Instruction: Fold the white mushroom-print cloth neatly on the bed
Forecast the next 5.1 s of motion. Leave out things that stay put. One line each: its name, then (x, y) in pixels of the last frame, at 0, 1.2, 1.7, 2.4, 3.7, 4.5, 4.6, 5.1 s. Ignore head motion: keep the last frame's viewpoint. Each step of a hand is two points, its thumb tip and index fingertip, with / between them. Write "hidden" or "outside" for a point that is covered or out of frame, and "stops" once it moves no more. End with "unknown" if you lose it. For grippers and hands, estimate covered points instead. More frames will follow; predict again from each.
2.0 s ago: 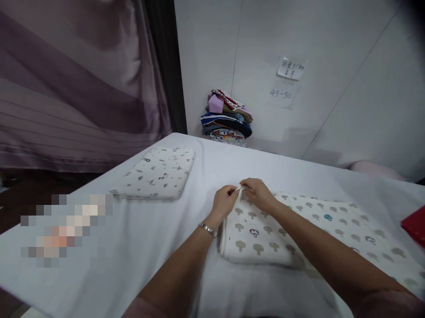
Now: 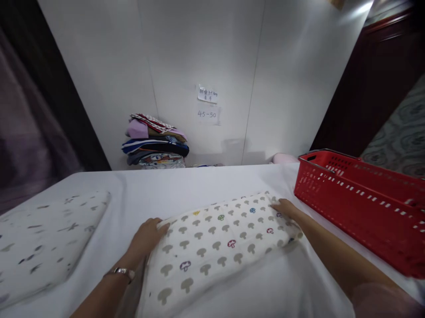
white mushroom-print cloth: (224, 238) (204, 228) (217, 255) stops
left hand: (168, 224)/(164, 225) (142, 234)/(141, 236) (134, 280)/(138, 274) (153, 264)/(155, 264) (155, 285)/(169, 272) stops
right hand: (269, 204)/(274, 202) (247, 218)/(235, 209) (262, 233)/(250, 230) (225, 204)/(217, 201) (223, 203)/(219, 204) (225, 204)/(222, 205) stops

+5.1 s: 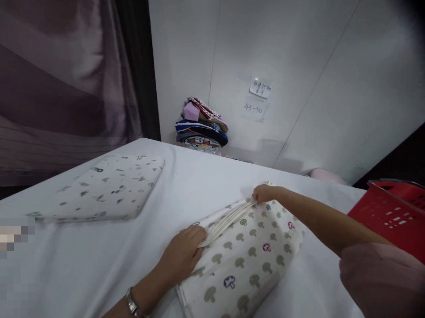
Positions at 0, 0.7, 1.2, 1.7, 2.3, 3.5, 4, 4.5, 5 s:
white mushroom-print cloth: (247, 247) (246, 246) (246, 245) (246, 244) (245, 241) (244, 242) (244, 242) (245, 240) (246, 234)
left hand: (196, 248)/(207, 242) (196, 239)/(202, 234) (222, 213)/(216, 224) (235, 211)/(224, 219) (225, 205)/(222, 212) (229, 209)/(226, 214) (230, 208)/(226, 216) (234, 206)/(227, 215) (230, 211)/(222, 211)
right hand: (260, 204)/(256, 203) (255, 196)/(254, 197) (261, 198)/(258, 198) (260, 199)/(256, 197) (257, 200)/(253, 197) (253, 201)/(250, 204) (252, 196)/(250, 200) (275, 192)/(270, 188) (290, 215)/(300, 202)

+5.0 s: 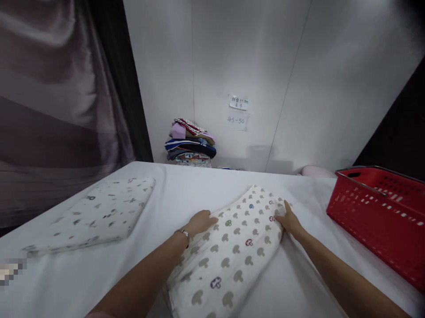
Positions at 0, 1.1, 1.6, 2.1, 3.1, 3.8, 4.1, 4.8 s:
white mushroom-print cloth: (236, 238) (234, 234) (275, 228) (272, 223) (227, 219) (229, 216) stops
left hand: (217, 219)/(211, 220) (225, 240)/(223, 241) (234, 228)/(237, 221) (211, 200)/(216, 200) (221, 239)/(223, 234) (224, 236)/(228, 233) (224, 235)/(226, 233) (225, 235)/(225, 237)
right hand: (276, 214)/(285, 200) (265, 231)/(264, 208) (314, 274)/(305, 248) (322, 284)/(300, 257) (271, 240)/(264, 234) (262, 237)/(256, 235) (262, 237)/(257, 235) (264, 239)/(259, 239)

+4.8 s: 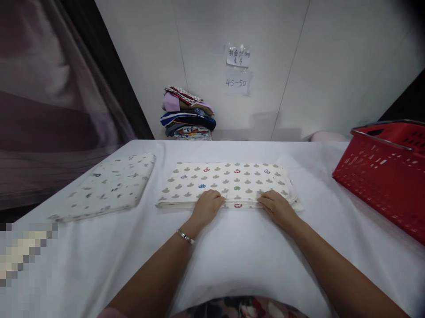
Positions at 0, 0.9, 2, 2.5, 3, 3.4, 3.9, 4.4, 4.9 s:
left hand: (224, 201)/(224, 203) (223, 202)/(226, 200) (224, 204)/(227, 201) (224, 202)/(227, 201) (224, 202)/(227, 201) (224, 202)/(227, 200) (223, 205)/(227, 205) (217, 207)/(221, 204) (166, 206)/(168, 200)
right hand: (262, 203)/(257, 203) (263, 203)/(255, 201) (261, 202)/(255, 202) (298, 187)/(296, 191) (286, 192)/(294, 184) (292, 192)/(296, 186) (298, 198)/(295, 188) (233, 207)/(228, 196) (229, 209)/(223, 200)

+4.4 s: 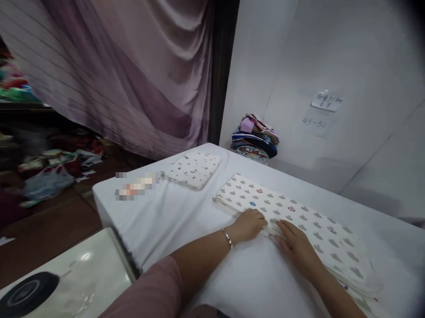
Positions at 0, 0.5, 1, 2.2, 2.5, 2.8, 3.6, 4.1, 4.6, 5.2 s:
white mushroom-print cloth: (282, 221) (284, 218) (283, 217) (277, 216) (277, 218) (277, 218) (277, 216) (276, 215) (277, 213) (274, 215)
left hand: (262, 227)/(267, 227) (221, 200)/(224, 196) (221, 198)/(220, 189) (216, 198)/(218, 191) (216, 197)/(218, 192) (218, 193)/(218, 192) stops
right hand: (279, 239)/(276, 225) (272, 238)/(269, 225) (272, 239)/(268, 225) (223, 196)/(221, 198) (221, 199)/(219, 201) (222, 202)/(219, 200) (249, 187)/(246, 184) (239, 179)/(243, 178) (240, 177)/(242, 178) (277, 192)/(281, 195)

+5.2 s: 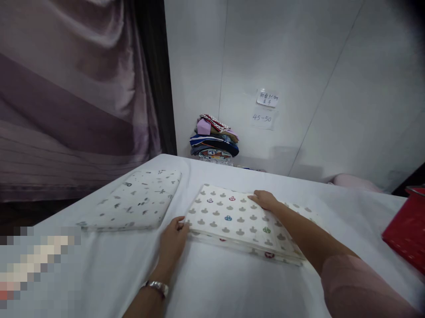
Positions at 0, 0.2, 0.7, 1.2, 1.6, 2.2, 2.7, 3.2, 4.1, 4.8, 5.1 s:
white mushroom-print cloth: (254, 224) (254, 223) (256, 221) (258, 222) (253, 219) (252, 218) (252, 217) (256, 220) (264, 224) (263, 222) (262, 221)
right hand: (250, 196)/(254, 197) (250, 195)/(254, 195) (227, 191)/(233, 192) (219, 189)/(224, 190) (264, 197)/(268, 198) (287, 201)/(290, 203) (299, 204)/(300, 204) (319, 249)/(309, 239) (274, 249)/(271, 248) (270, 241)/(264, 243) (271, 241)/(265, 243)

